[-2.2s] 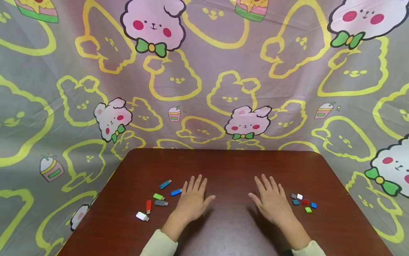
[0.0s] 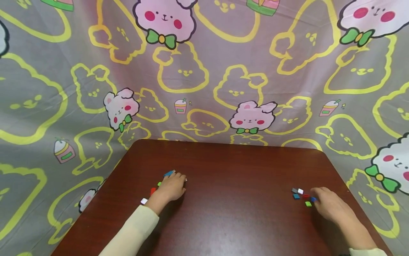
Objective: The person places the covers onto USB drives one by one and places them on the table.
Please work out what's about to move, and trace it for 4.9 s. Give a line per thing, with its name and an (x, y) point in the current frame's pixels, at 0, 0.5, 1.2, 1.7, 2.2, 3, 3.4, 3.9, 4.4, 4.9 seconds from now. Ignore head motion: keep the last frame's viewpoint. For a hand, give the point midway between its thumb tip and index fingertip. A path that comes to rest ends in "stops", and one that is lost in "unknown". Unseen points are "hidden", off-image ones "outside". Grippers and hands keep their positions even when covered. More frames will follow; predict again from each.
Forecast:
blue USB drive: hidden hidden (183, 181) (183, 181) (183, 181) (185, 179) (186, 178) (189, 180) (197, 180) (203, 183)
blue USB cap: (313, 199) (313, 199) (313, 199) (313, 198) (313, 198) (315, 192) (312, 190) (299, 187) (288, 187) (282, 188)
left hand: (185, 184) (184, 185) (182, 184) (181, 184) (181, 184) (181, 180) (182, 181) (187, 184) (194, 185) (200, 187)
right hand: (314, 197) (313, 199) (312, 200) (313, 201) (313, 200) (315, 193) (311, 191) (298, 189) (287, 189) (282, 190)

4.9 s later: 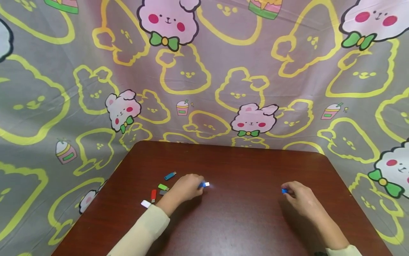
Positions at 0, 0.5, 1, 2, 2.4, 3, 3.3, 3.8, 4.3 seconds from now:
blue USB drive: (204, 185) (210, 185) (215, 187) (228, 191) (231, 192) (232, 192) stops
blue USB cap: (284, 191) (274, 189) (269, 190) (253, 191) (250, 192) (245, 192) (243, 193) stops
left hand: (201, 189) (207, 190) (212, 191) (224, 194) (227, 195) (228, 196) stops
right hand: (284, 193) (273, 191) (268, 191) (252, 193) (248, 193) (244, 194) (243, 194) stops

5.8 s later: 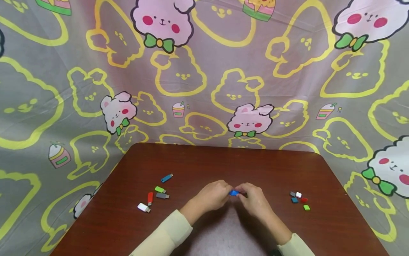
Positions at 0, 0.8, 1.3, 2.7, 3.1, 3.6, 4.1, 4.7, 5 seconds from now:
left hand: (230, 195) (228, 195) (225, 197) (222, 198) (214, 197) (205, 196) (195, 195) (184, 195) (178, 196)
right hand: (236, 195) (240, 195) (250, 192) (266, 195) (273, 196) (280, 196) (289, 196) (297, 197) (302, 197)

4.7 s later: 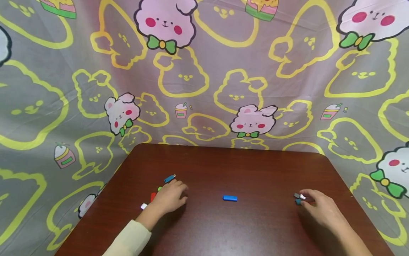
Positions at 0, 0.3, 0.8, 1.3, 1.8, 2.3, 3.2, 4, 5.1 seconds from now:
red USB drive: (153, 197) (153, 197) (153, 197) (153, 197) (153, 197) (153, 196) (153, 199) (155, 200) (175, 197)
red USB cap: (308, 202) (308, 202) (308, 202) (308, 202) (308, 202) (308, 201) (307, 200) (314, 195) (297, 199)
left hand: (187, 196) (181, 196) (169, 197) (162, 197) (155, 198) (155, 199) (153, 202) (152, 203) (174, 200)
right hand: (301, 199) (306, 199) (315, 201) (313, 202) (310, 202) (311, 202) (311, 202) (315, 199) (297, 202)

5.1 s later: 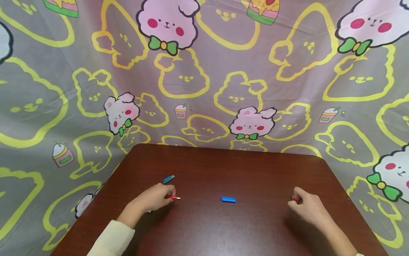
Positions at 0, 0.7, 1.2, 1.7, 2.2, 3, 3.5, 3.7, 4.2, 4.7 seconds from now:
red USB drive: (174, 198) (189, 198) (201, 199) (206, 200) (217, 201) (226, 203) (228, 205) (228, 205) (232, 206) (233, 206)
red USB cap: (295, 201) (284, 202) (278, 205) (274, 207) (262, 208) (255, 208) (253, 209) (251, 208) (246, 209) (243, 209)
left hand: (172, 200) (188, 201) (199, 203) (205, 203) (216, 204) (224, 206) (227, 207) (227, 207) (230, 207) (232, 209)
right hand: (295, 203) (285, 207) (280, 210) (276, 211) (263, 212) (259, 212) (256, 213) (254, 213) (249, 214) (246, 213)

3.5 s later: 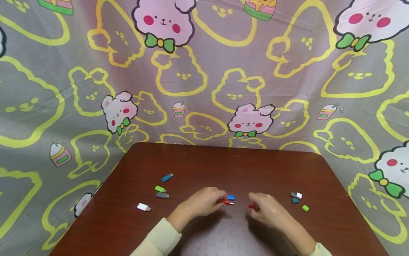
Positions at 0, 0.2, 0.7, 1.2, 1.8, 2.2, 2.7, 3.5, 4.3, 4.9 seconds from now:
red USB cap: (251, 206) (249, 206) (244, 206) (241, 206) (240, 205) (240, 205) (239, 203) (238, 203) (236, 207) (233, 211)
left hand: (225, 205) (226, 204) (229, 205) (230, 206) (231, 207) (232, 206) (234, 204) (230, 203) (227, 208) (224, 212)
right hand: (254, 210) (252, 210) (248, 211) (244, 211) (241, 210) (241, 208) (242, 207) (239, 205) (237, 209) (236, 213)

